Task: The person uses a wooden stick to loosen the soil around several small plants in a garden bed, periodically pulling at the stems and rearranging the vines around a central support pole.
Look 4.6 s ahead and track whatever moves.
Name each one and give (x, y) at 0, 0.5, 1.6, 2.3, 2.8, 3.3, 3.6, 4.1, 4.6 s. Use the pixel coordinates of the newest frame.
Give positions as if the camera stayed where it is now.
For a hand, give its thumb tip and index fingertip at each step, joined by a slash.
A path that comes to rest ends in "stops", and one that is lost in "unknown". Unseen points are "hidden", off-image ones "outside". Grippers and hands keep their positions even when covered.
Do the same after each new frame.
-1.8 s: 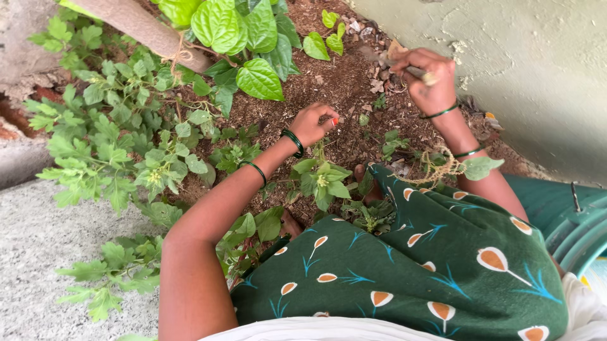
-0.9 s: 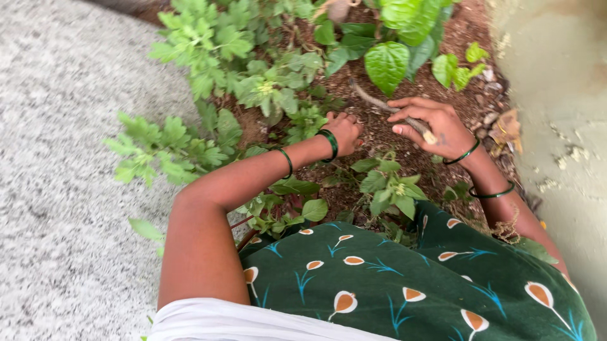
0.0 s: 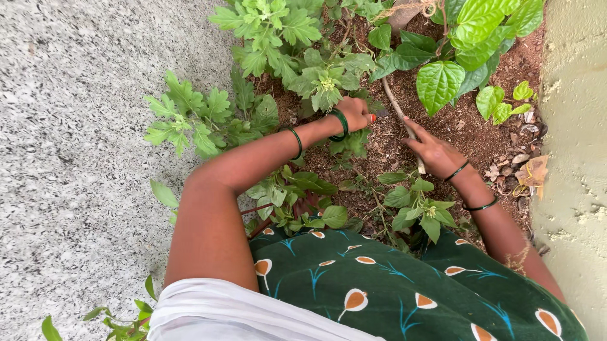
wooden stick: (402, 119) (413, 115) (398, 112) (364, 124) (362, 126) (355, 129) (352, 129) (323, 109) (319, 112)
left hand: (370, 119)/(363, 116) (344, 90)/(339, 79) (389, 144)/(383, 105) (385, 162)/(389, 134) (319, 141)/(310, 112) (316, 144)/(293, 126) (317, 141)/(300, 122) (341, 151)/(330, 127) (364, 146)/(360, 126)
right hand: (419, 151)/(403, 140) (411, 137)/(408, 125) (397, 120)/(394, 114) (370, 130)/(367, 127) (366, 135)/(364, 128) (359, 140)/(357, 132) (356, 142)/(354, 133) (334, 121)/(326, 113) (329, 125)/(321, 115)

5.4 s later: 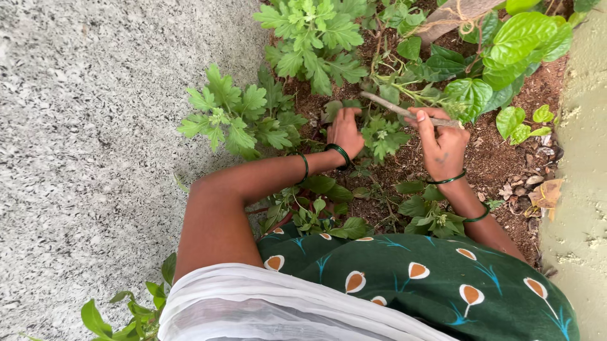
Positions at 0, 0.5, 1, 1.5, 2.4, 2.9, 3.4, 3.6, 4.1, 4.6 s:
wooden stick: (410, 114) (458, 120) (534, 144) (460, 127) (444, 144) (434, 153) (426, 149) (431, 142) stops
left hand: (356, 133)/(357, 111) (381, 111)/(376, 94) (391, 113)/(390, 98) (372, 92)/(364, 65) (388, 152)/(386, 123) (364, 121)/(364, 112) (347, 78)/(366, 78) (347, 67)/(362, 59) (339, 82)/(349, 80) (366, 114)/(366, 113)
right hand: (422, 113)/(413, 113) (483, 117)/(461, 112) (581, 138)/(546, 134) (459, 132)/(457, 125) (441, 144)/(441, 141) (437, 154)/(434, 153) (430, 157)/(425, 152) (443, 153)/(438, 148) (438, 152)/(434, 149) (436, 150)/(433, 145)

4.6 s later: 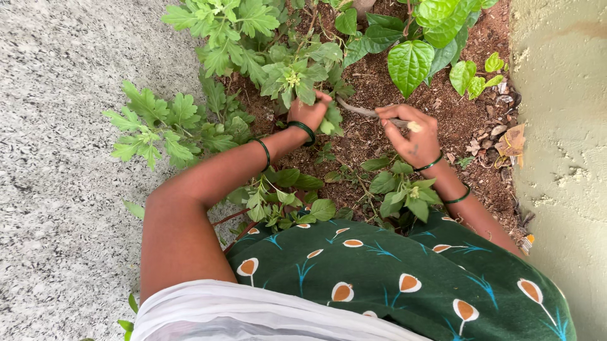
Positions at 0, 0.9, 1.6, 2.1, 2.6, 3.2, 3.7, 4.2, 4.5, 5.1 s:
wooden stick: (377, 115) (388, 86) (425, 103) (432, 104) (466, 109) (460, 110) (424, 116) (398, 121) (396, 112) (367, 131)
left hand: (323, 99)/(324, 98) (333, 129)/(336, 125) (336, 132)/(337, 126) (344, 134)/(341, 123) (356, 139)/(354, 132) (356, 142)/(355, 133) (330, 142)/(333, 125) (319, 117)/(324, 99) (329, 103)/(328, 96) (326, 64)/(335, 66)
right hand: (387, 122)/(384, 119) (392, 92)/(392, 89) (431, 95)/(432, 96) (440, 97)/(439, 99) (478, 99)/(476, 104) (469, 105)/(467, 105) (435, 109)/(428, 108) (403, 115)/(401, 115) (405, 112)/(403, 109) (373, 129)/(370, 127)

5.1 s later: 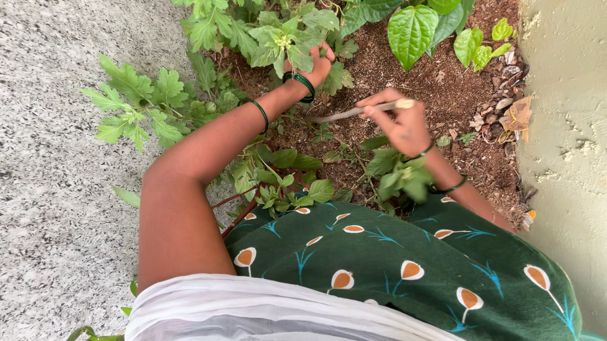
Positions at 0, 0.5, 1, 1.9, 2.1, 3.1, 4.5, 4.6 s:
wooden stick: (362, 111) (353, 107) (360, 110) (383, 91) (414, 90) (461, 95) (482, 126) (464, 130)
left hand: (319, 40)/(329, 42) (325, 54)/(332, 62) (323, 60)/(329, 61) (335, 88)/(334, 86) (339, 92)/(336, 89) (354, 104)/(352, 100) (375, 120)/(387, 119) (374, 117)/(386, 115)
right hand: (369, 108)/(365, 106) (360, 110)/(359, 105) (365, 110)/(366, 107) (393, 95)/(393, 92) (422, 86)/(421, 86) (473, 91)/(470, 89) (488, 120)/(487, 117) (469, 129)/(469, 124)

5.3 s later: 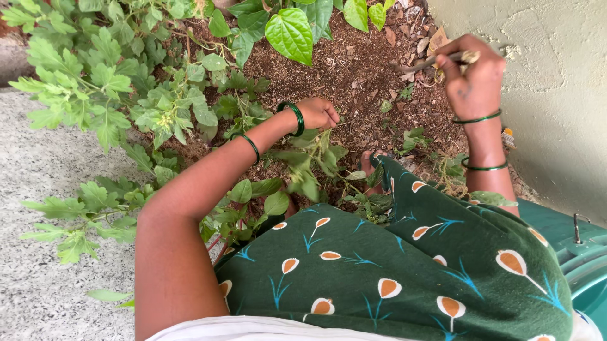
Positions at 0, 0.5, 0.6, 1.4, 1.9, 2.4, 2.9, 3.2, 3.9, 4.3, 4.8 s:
wooden stick: (436, 61) (447, 57) (440, 59) (473, 52) (467, 53) (469, 73) (468, 65) (487, 67) (473, 59) (469, 69) (461, 61)
large dry tan leaf: (438, 42) (438, 42) (438, 42) (435, 47) (412, 32) (375, 49) stops
left hand: (326, 126)/(336, 122) (325, 125)/(334, 121) (329, 124)/(334, 121) (331, 121)/(333, 120) (331, 120)/(331, 118) (363, 102)/(365, 98) (361, 86)/(366, 83) (360, 85)/(364, 81) (358, 85)/(361, 81) stops
right hand: (444, 51)/(442, 53) (455, 51)/(455, 49) (443, 55)/(447, 53) (483, 49)/(484, 50) (477, 56)/(478, 56) (475, 70)/(476, 69) (473, 65)/(473, 63) (491, 63)/(491, 62) (478, 56)/(477, 59) (469, 64)/(473, 61) (456, 54)/(458, 57)

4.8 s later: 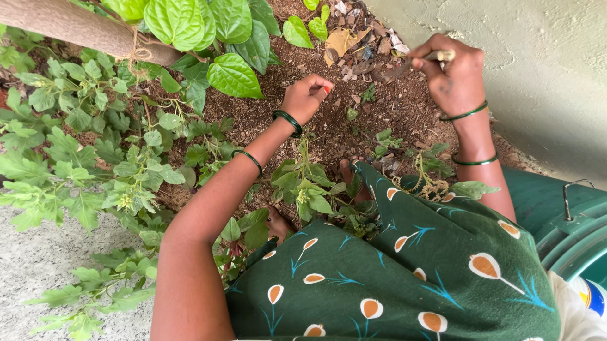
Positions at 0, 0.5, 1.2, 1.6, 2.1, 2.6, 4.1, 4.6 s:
wooden stick: (422, 59) (424, 52) (369, 59) (376, 26) (386, 46) (433, 41) (425, 45) (452, 60)
large dry tan leaf: (340, 44) (343, 35) (341, 32) (341, 32) (346, 39) (348, 39) (369, 66) (377, 82)
right hand: (416, 52)/(417, 56) (420, 44)/(417, 47) (376, 59)/(377, 57) (384, 35)/(384, 37) (392, 35)/(383, 48) (445, 42)/(444, 45) (439, 39)/(437, 42) (459, 54)/(465, 58)

